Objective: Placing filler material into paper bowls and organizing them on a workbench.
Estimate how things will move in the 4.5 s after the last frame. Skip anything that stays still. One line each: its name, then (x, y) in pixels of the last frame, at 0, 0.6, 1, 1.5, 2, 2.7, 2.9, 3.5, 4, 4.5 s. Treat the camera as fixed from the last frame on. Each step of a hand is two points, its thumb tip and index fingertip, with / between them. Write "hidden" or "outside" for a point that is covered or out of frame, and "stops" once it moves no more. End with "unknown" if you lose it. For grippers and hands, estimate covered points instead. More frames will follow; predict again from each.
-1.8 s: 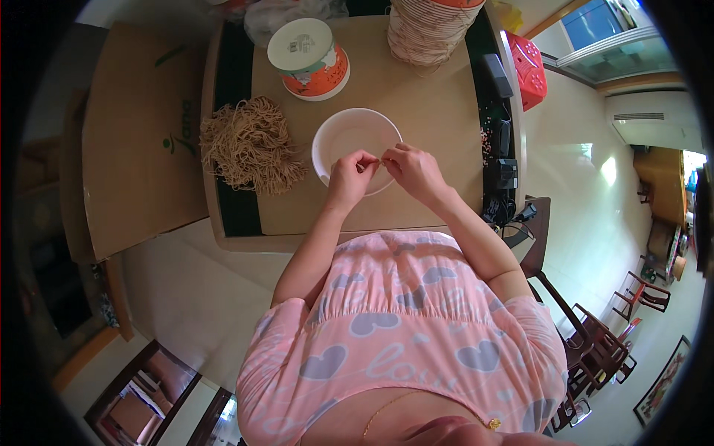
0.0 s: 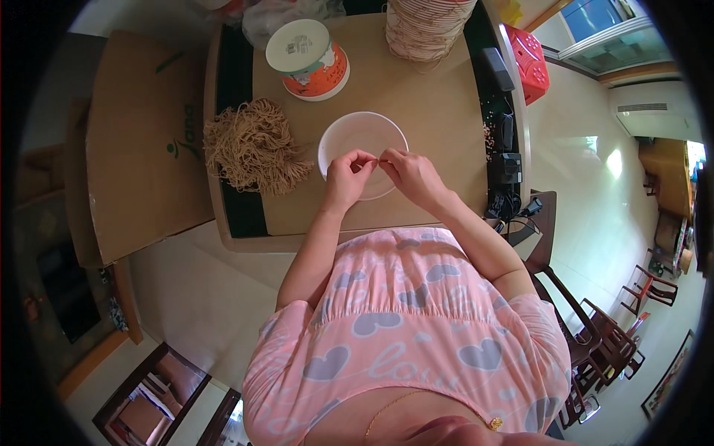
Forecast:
orange and green paper bowl: (364, 154) (363, 154) (364, 155) (361, 155) (354, 154) (378, 164) (386, 146) (370, 149) (375, 142) (374, 142)
tan twine string: (378, 162) (375, 160) (378, 161) (376, 161) (401, 177) (349, 133) (350, 128) (363, 193) (346, 169) (347, 170)
left hand: (372, 162)/(374, 162) (368, 159)/(368, 160) (368, 157)/(367, 158) (372, 158)/(375, 158) (399, 194)/(397, 197) (314, 142)/(323, 146) (322, 148)/(331, 151) (330, 167)/(333, 169) (346, 179)/(347, 180) (405, 166)/(405, 166)
right hand: (384, 165)/(386, 163) (384, 164)/(388, 163) (386, 163)/(390, 163) (384, 164)/(384, 157) (401, 166)/(397, 161) (404, 132)/(397, 121) (395, 106)/(388, 98) (399, 204)/(397, 200) (446, 155)/(441, 156) (429, 177)/(433, 168)

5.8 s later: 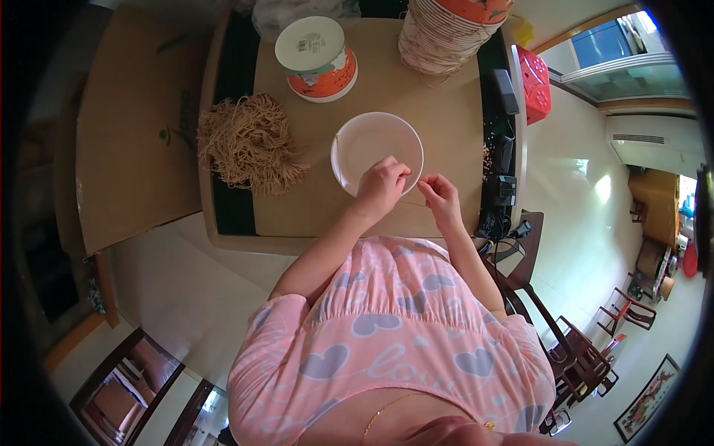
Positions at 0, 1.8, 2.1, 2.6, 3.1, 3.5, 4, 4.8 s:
tan twine string: (411, 201) (415, 198) (413, 202) (411, 201) (408, 198) (408, 173) stops
left hand: (403, 178)/(405, 175) (414, 196)/(409, 195) (409, 184)/(406, 183) (405, 183)/(409, 178) (407, 175)/(405, 174) (405, 169)/(405, 172) (402, 160)/(398, 162) (412, 181)/(407, 181)
right hand: (419, 182)/(419, 184) (418, 199)/(420, 197) (418, 188)/(420, 189) (417, 182)/(417, 182) (413, 201)/(414, 192) (412, 176)/(415, 168) (408, 168)/(410, 167) (414, 169)/(412, 165)

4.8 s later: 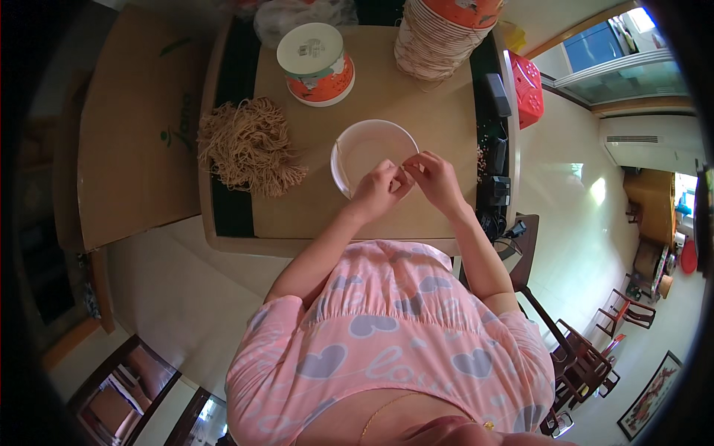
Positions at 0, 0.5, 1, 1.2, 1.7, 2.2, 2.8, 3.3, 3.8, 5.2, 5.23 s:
orange and green paper bowl: (375, 161) (367, 165) (365, 167) (364, 167) (365, 169) (363, 169) (363, 170) (364, 170) (364, 170) (362, 176) (362, 176)
tan twine string: (402, 168) (402, 166) (393, 169) (395, 169) (392, 167) (394, 168) (390, 168) (385, 170) stops
left hand: (409, 181)/(404, 182) (394, 165)/(397, 167) (389, 168)/(392, 169) (389, 168)/(392, 167) (385, 165)/(389, 166) (391, 171)/(391, 170) (383, 167)/(384, 167) (382, 172)/(381, 173) (383, 170)/(383, 170) (377, 174)/(378, 170) (378, 175)/(378, 169)
right hand: (410, 169)/(408, 166) (408, 172)/(406, 166) (398, 175)/(399, 167) (398, 173)/(401, 169) (399, 172)/(402, 169) (400, 171)/(403, 167) (399, 173)/(401, 164) (394, 177)/(396, 169) stops

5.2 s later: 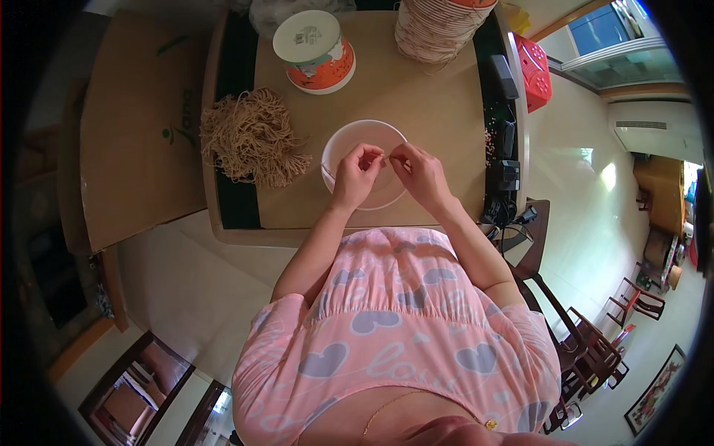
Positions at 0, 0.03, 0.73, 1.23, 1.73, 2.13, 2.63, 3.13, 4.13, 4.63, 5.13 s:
orange and green paper bowl: (366, 163) (366, 163) (365, 164) (364, 164) (364, 164) (364, 164) (364, 162) (378, 179) (390, 207) (394, 93) outside
left hand: (382, 160)/(382, 157) (382, 161)/(382, 155) (382, 161)/(382, 158) (376, 158)/(378, 156) (370, 152)/(370, 152) (373, 153)/(374, 154) (378, 151)/(377, 152) (383, 168)/(385, 174) (353, 184)/(356, 189) (369, 84)/(346, 52) unknown
right hand: (395, 161)/(396, 156) (395, 160)/(396, 156) (394, 161)/(394, 157) (392, 161)/(394, 157) (391, 163)/(392, 159) (389, 162)/(391, 156) (390, 160)/(391, 155) (411, 165)/(413, 163) (410, 172)/(406, 175) (452, 93)/(443, 89) outside

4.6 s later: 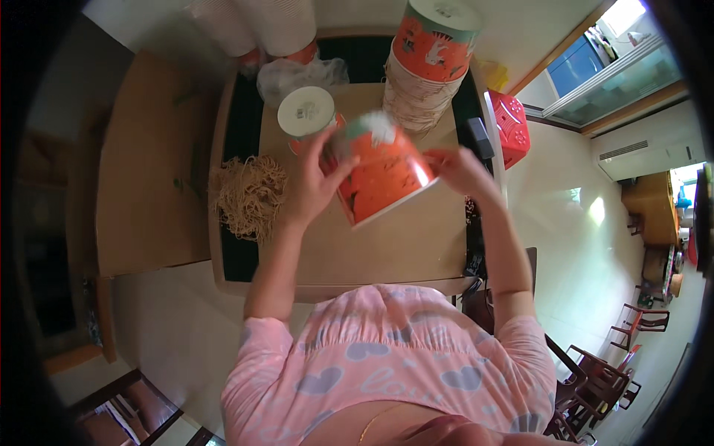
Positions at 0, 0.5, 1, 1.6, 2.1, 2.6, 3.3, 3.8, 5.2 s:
orange and green paper bowl: (379, 167) (462, 4) (439, 47) stops
orange and green paper bowl: (308, 117) (308, 117) (308, 117) (312, 109) (301, 94) (316, 115) (379, 213) stops
tan twine string: hidden hidden hidden hidden hidden hidden hidden (297, 212) (361, 248)
left hand: (357, 161)/(340, 133) (494, 26)/outside (395, 71)/(399, 44) (273, 116)/(277, 119) (268, 98)/(265, 90) (261, 113)/(282, 118) (311, 216)/(308, 216) (311, 202)/(307, 201) (357, 244)/(356, 242)
right hand: (429, 163)/(423, 159) (496, 11)/(487, 7) (479, 104)/(481, 96) (348, 128)/(340, 97) (347, 123)/(340, 87) (383, 166)/(332, 136) (412, 198)/(410, 184) (436, 214)/(438, 195) (359, 257)/(360, 245)

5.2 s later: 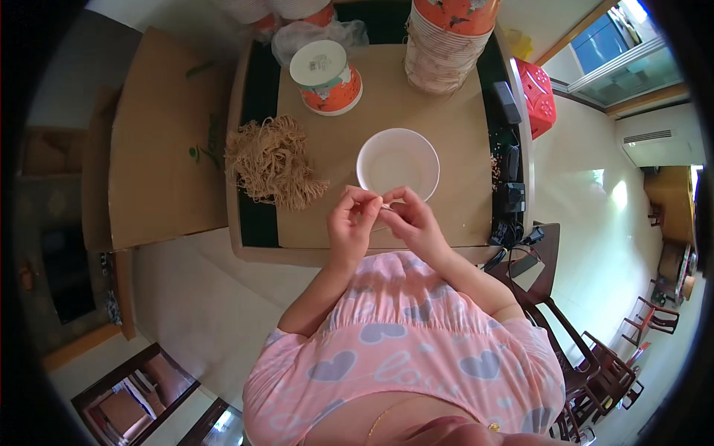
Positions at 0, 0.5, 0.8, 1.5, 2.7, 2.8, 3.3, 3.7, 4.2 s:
orange and green paper bowl: (398, 166) (398, 166) (398, 166) (398, 167) (378, 162) (378, 162) (379, 164) (386, 169) (392, 178)
tan twine string: (384, 205) (396, 213) (401, 215) (417, 224) (410, 220) (409, 220) (410, 218) (418, 219) (405, 231)
left hand: (379, 202)/(378, 199) (387, 201)/(390, 217) (396, 208)/(395, 218) (406, 212)/(408, 201) (389, 195)/(402, 175) (390, 195)/(402, 176) (401, 189)/(409, 180) (414, 184)/(413, 184) (413, 187)/(417, 190)
right hand: (382, 215)/(382, 202) (401, 217)/(401, 215) (405, 217)/(405, 214) (423, 209)/(424, 210) (407, 184)/(406, 188) (407, 184)/(406, 188) (411, 184)/(411, 188) (424, 195)/(424, 200) (419, 182)/(421, 176)

